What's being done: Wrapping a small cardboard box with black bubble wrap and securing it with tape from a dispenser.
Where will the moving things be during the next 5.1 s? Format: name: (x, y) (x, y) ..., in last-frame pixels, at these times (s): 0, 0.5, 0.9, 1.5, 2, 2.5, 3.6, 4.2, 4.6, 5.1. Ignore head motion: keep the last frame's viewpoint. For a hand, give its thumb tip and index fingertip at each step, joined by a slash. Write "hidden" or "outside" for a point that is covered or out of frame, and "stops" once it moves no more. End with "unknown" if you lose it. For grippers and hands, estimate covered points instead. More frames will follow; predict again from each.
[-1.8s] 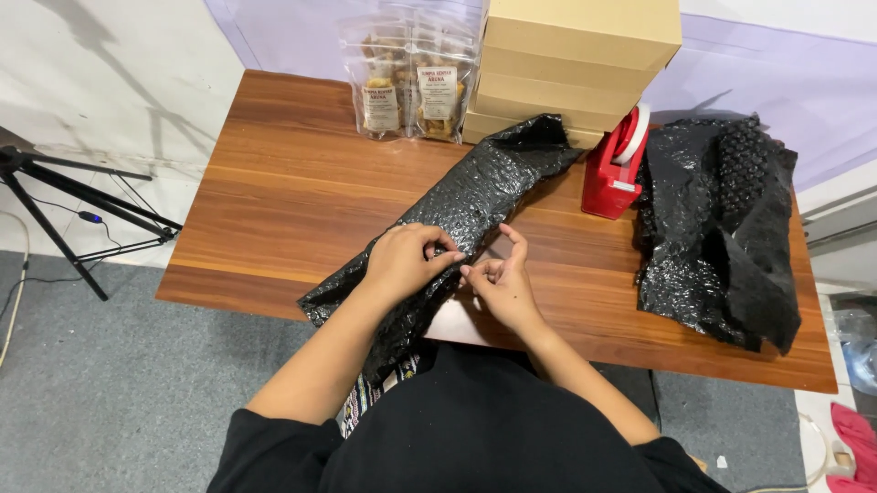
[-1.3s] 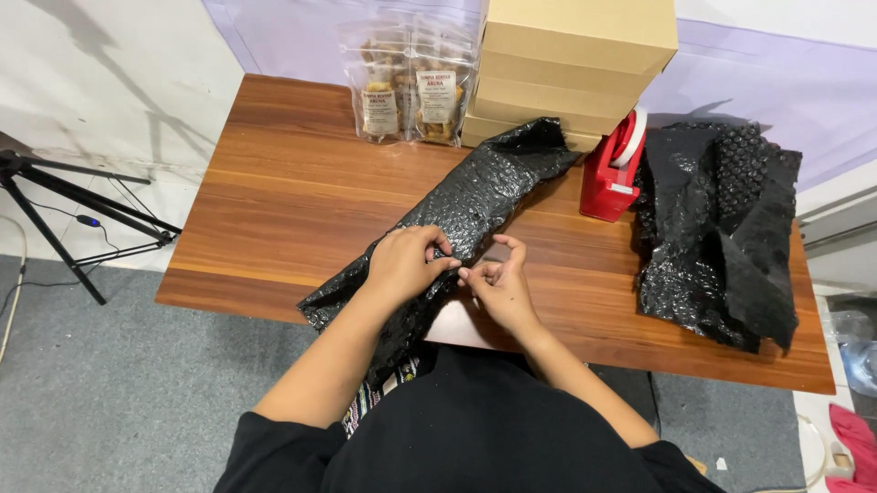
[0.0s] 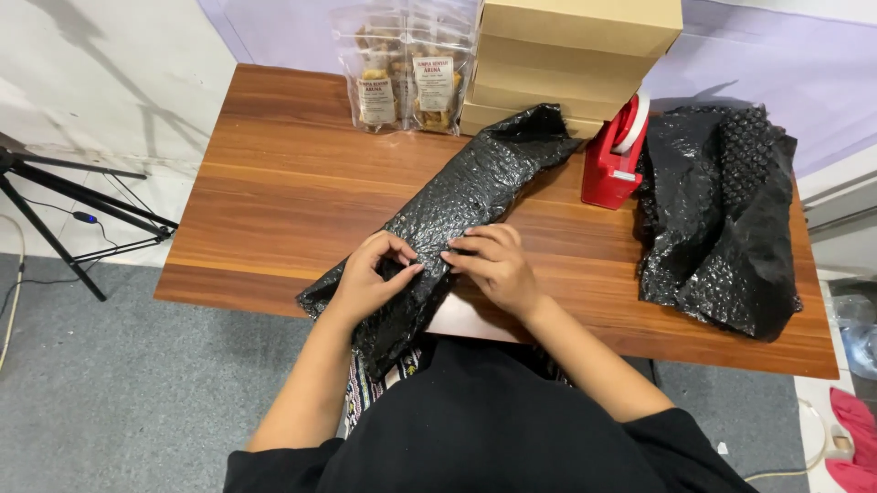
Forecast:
box wrapped in black bubble wrap: (436, 226) (436, 224) (438, 225) (450, 203) (457, 208) (454, 208) (453, 211) (459, 206) (463, 199) (473, 203)
left hand: (421, 267)/(415, 257) (411, 253)/(407, 248) (438, 294)/(444, 250) (408, 250)/(421, 218) (432, 237)/(450, 200) (498, 304)/(524, 268) (492, 285)/(509, 273) (414, 204)/(374, 222) (438, 199)/(395, 186) (438, 182)/(410, 168)
right hand: (451, 266)/(445, 259) (447, 274)/(448, 257) (482, 221)/(482, 184) (504, 233)/(512, 199) (536, 226)/(542, 197) (539, 232)/(542, 210) (594, 228)/(594, 225) (528, 186)/(521, 174) (497, 231)/(499, 207) (498, 222)/(503, 205)

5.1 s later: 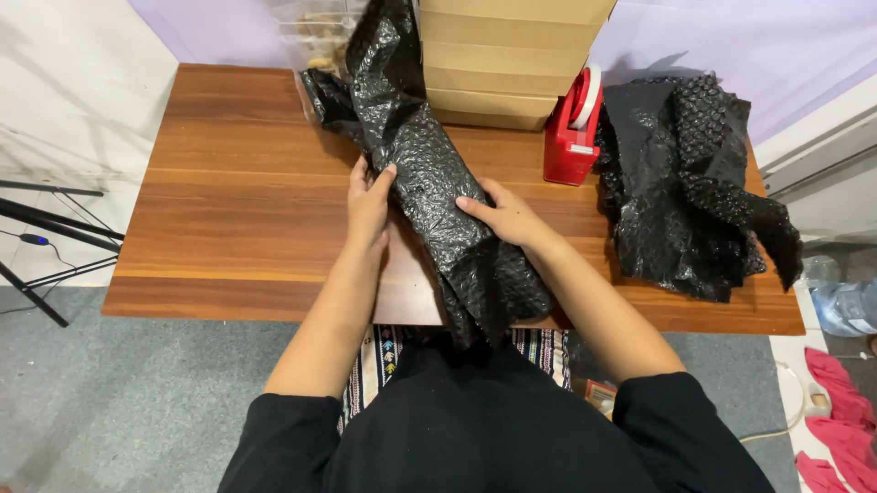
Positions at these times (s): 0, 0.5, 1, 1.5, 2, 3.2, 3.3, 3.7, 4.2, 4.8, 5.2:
left hand: (392, 166)/(364, 155) (402, 204)/(378, 192) (396, 214)/(381, 203) (430, 280)/(421, 275) (428, 304)/(413, 291) (427, 277)/(429, 280) (427, 280)/(429, 282) (439, 275)/(439, 275) (446, 277)/(441, 263) (436, 287)/(441, 262) (427, 273)/(429, 270)
right hand: (455, 201)/(461, 185) (499, 224)/(484, 208) (496, 215)/(483, 194) (448, 276)/(438, 269) (456, 277)/(438, 269) (465, 289)/(444, 282) (466, 288)/(444, 280) (470, 303)/(450, 295) (469, 304)/(456, 296) (466, 302)/(451, 296) (466, 298)/(443, 287)

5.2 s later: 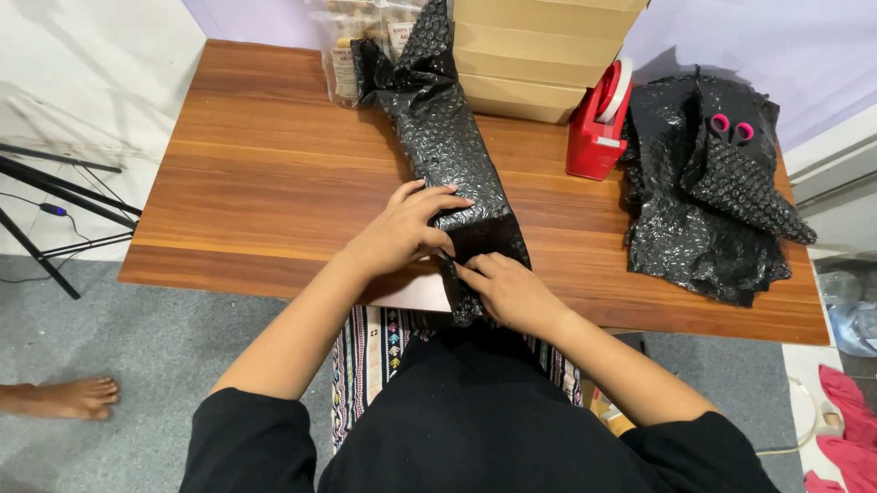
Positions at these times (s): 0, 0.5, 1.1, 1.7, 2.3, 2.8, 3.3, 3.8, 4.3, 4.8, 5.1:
left hand: (447, 258)/(449, 254) (449, 255)/(453, 250) (453, 256)/(472, 214) (455, 260)/(457, 246) (458, 264)/(457, 253) (461, 265)/(468, 237) (458, 245)/(465, 225) (458, 243)/(465, 228) (459, 252)/(465, 228) (461, 247)/(464, 228) (467, 255)/(466, 227)
right hand: (483, 286)/(461, 274) (482, 285)/(464, 271) (490, 304)/(466, 288) (465, 272)/(462, 248) (450, 286)/(461, 263) (460, 288)/(470, 274) (466, 287)/(472, 266) (459, 271)/(467, 247) (461, 265)/(471, 257) (475, 258)/(517, 232) (474, 262)/(516, 220)

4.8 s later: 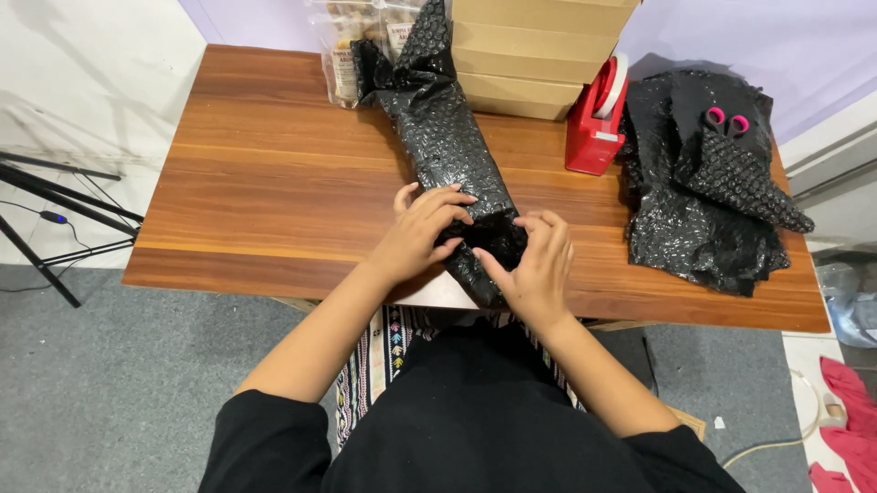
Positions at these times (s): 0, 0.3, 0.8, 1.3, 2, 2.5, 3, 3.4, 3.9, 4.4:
left hand: (464, 243)/(466, 223) (470, 250)/(468, 223) (466, 237)/(480, 233) (457, 240)/(478, 241) (474, 251)/(472, 234) (485, 261)/(475, 252) (483, 272)/(476, 269) (476, 284)/(471, 269) (451, 283)/(472, 258) (443, 275)/(466, 248)
right hand: (478, 252)/(520, 226) (476, 257)/(517, 214) (501, 239)/(520, 224) (492, 249)/(509, 237) (495, 246)/(491, 245) (491, 260)/(489, 253) (495, 258)/(489, 253) (491, 259)/(485, 253) (510, 247)/(488, 252) (501, 253)/(479, 256)

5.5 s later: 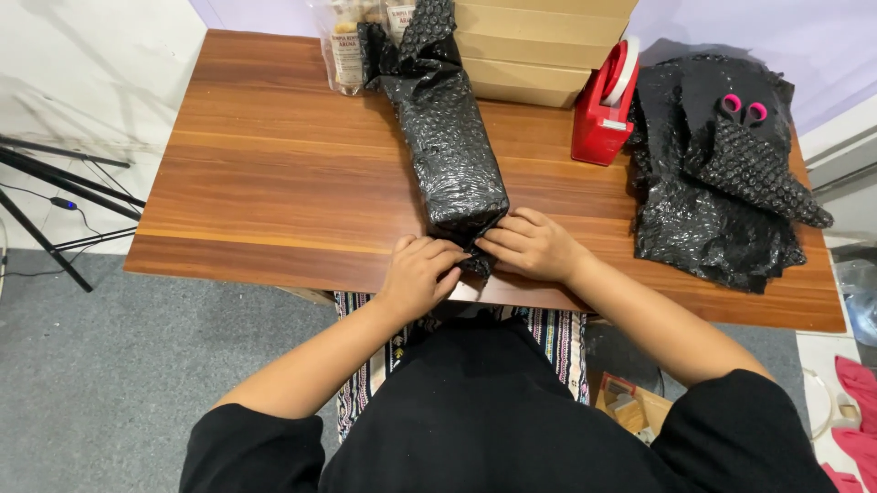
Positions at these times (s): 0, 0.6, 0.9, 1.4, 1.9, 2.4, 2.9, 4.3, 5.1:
left hand: (463, 266)/(464, 258) (451, 257)/(458, 250) (452, 257)/(458, 260) (444, 258)/(456, 246) (444, 262)/(449, 245) (445, 238)/(441, 237) (446, 230)/(438, 230) (436, 232)/(419, 183) (455, 228)/(445, 217)
right hand: (486, 264)/(480, 244) (484, 252)/(476, 244) (481, 259)/(474, 253) (480, 254)/(478, 244) (479, 238)/(478, 235) (477, 237)/(478, 229) (473, 229)/(478, 222) (477, 233)/(483, 237) (478, 208)/(484, 210)

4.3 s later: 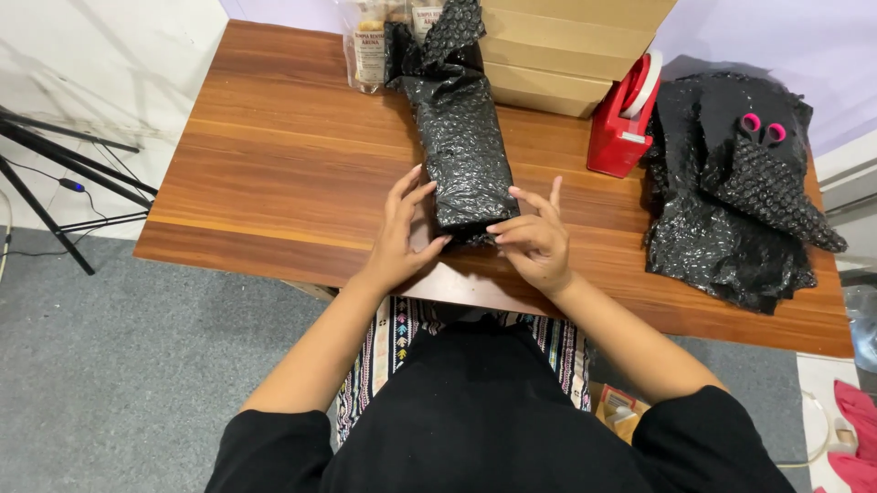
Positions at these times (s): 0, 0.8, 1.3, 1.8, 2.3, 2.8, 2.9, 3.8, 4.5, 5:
box wrapped in black bubble wrap: (465, 160) (464, 154) (461, 155) (461, 153) (464, 154) (461, 166) (456, 172) (455, 183) (473, 197) (473, 196)
left hand: (449, 236)/(436, 186) (468, 233)/(459, 221) (473, 232)/(458, 219) (476, 219)/(460, 218) (477, 216)/(476, 208) (453, 166)/(460, 130) (456, 164)/(465, 127) (416, 173)/(412, 121) (442, 238)/(413, 185) (435, 172)/(439, 160)
right hand: (491, 239)/(497, 243) (494, 215)/(500, 217) (481, 209)/(487, 193) (485, 204)/(495, 179) (483, 207)/(510, 162) (485, 214)/(504, 161) (489, 216)/(501, 163) (526, 202)/(524, 146) (549, 154)/(561, 153) (512, 167)/(550, 147)

